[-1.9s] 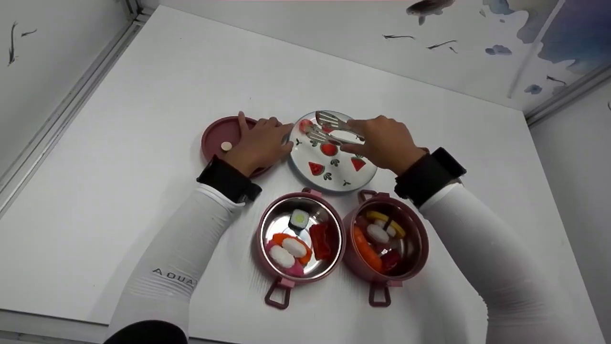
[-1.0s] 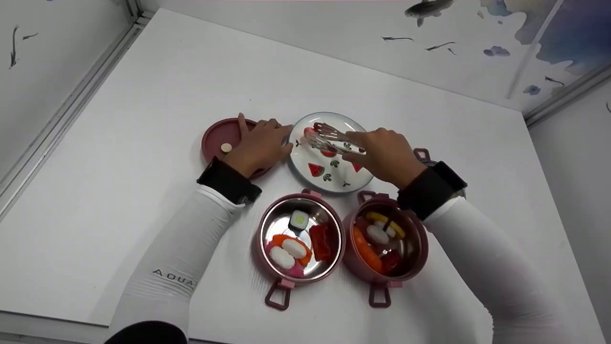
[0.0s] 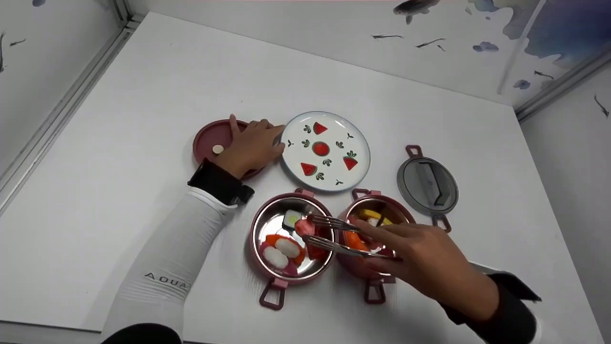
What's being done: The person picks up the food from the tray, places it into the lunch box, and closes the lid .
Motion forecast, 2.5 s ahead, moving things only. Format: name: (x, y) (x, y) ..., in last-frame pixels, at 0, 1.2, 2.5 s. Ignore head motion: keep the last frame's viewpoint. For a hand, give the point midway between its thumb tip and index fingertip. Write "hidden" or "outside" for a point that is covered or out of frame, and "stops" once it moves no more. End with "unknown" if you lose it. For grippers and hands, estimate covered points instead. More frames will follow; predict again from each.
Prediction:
metal tongs: (377, 245) (463, 175) (474, 182)
right hand: (361, 243) (461, 157) (477, 172)

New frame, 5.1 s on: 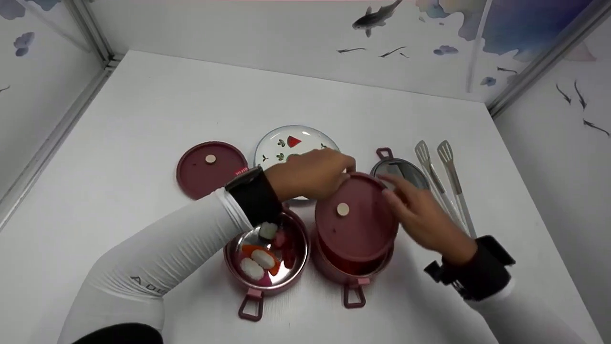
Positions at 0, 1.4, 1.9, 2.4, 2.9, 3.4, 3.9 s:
maroon round inner lid: (357, 217) (351, 236) (351, 233) (351, 231) (355, 226) stops
deep pink steel-lined lunch box tier: (353, 246) (353, 246) (353, 246) (353, 246) (350, 234) stops
left hand: (354, 180) (350, 200) (351, 200) (349, 198) (345, 197) (341, 219) (342, 219)
right hand: (385, 183) (353, 242) (354, 239) (352, 238) (358, 232) stops

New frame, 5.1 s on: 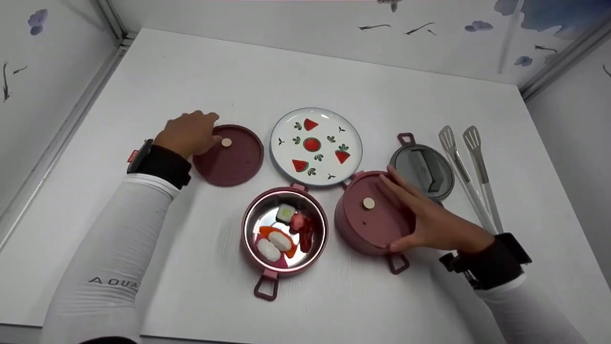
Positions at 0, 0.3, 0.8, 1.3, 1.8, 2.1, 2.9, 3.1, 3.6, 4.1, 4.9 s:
maroon round inner lid: (379, 210) (387, 205) stops
maroon round inner lid: (228, 155) (229, 155) (231, 156) (232, 141) (288, 208) (287, 225) (285, 229) (285, 229) (287, 230) (286, 229) (298, 238)
shallow pink steel-lined lunch box tier: (284, 230) (284, 230) (284, 230) (284, 230) (284, 230) (284, 230) (284, 230) (284, 230) (284, 230) (284, 230) (297, 245)
left hand: (228, 131) (218, 138) (214, 140) (213, 122) (276, 175) (279, 191) (307, 200) (307, 203) (309, 205) stops
right hand: (388, 214) (398, 208) (381, 205) (342, 218) (331, 205) (324, 213) (301, 224) (300, 225) (296, 226) (295, 225) (320, 264)

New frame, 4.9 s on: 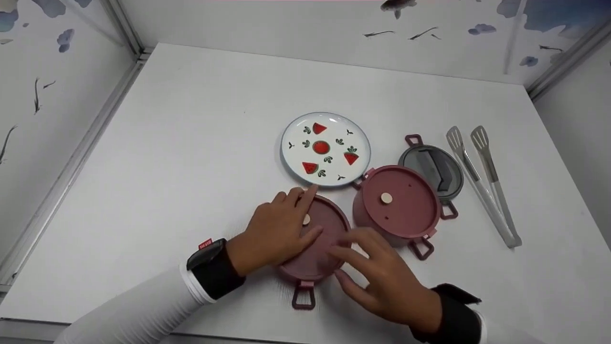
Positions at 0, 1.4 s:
left hand: (323, 207) (291, 211)
right hand: (332, 261) (336, 274)

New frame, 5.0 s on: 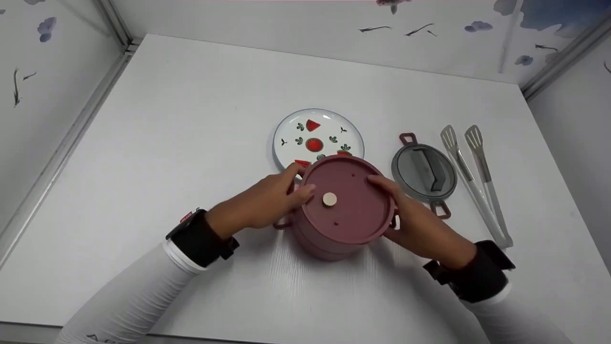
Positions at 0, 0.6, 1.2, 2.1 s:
maroon round inner lid: (347, 200) (337, 192) stops
left hand: (318, 186) (308, 180) (289, 210) (298, 163)
right hand: (376, 207) (365, 197) (373, 217) (380, 176)

